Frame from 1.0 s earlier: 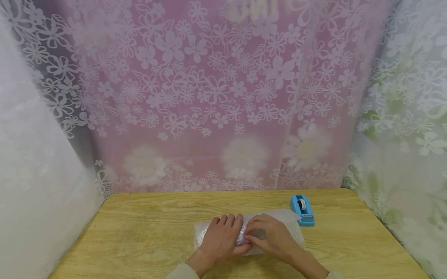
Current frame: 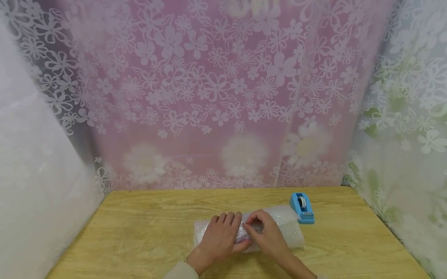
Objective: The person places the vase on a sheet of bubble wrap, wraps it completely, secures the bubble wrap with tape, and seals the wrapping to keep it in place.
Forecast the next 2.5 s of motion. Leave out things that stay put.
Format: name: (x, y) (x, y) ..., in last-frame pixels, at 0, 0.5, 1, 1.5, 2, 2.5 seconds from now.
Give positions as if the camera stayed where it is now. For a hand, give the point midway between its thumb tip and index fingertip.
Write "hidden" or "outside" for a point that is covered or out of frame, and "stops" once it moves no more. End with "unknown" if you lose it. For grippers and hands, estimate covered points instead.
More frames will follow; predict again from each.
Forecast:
bubble-wrapped vase: (249, 230) (249, 232) (250, 233) (239, 231) (236, 229) (236, 225)
left hand: (249, 229) (253, 218) (255, 221) (241, 219) (236, 216) (234, 207)
right hand: (250, 223) (264, 223) (264, 252) (259, 236) (249, 221) (250, 210)

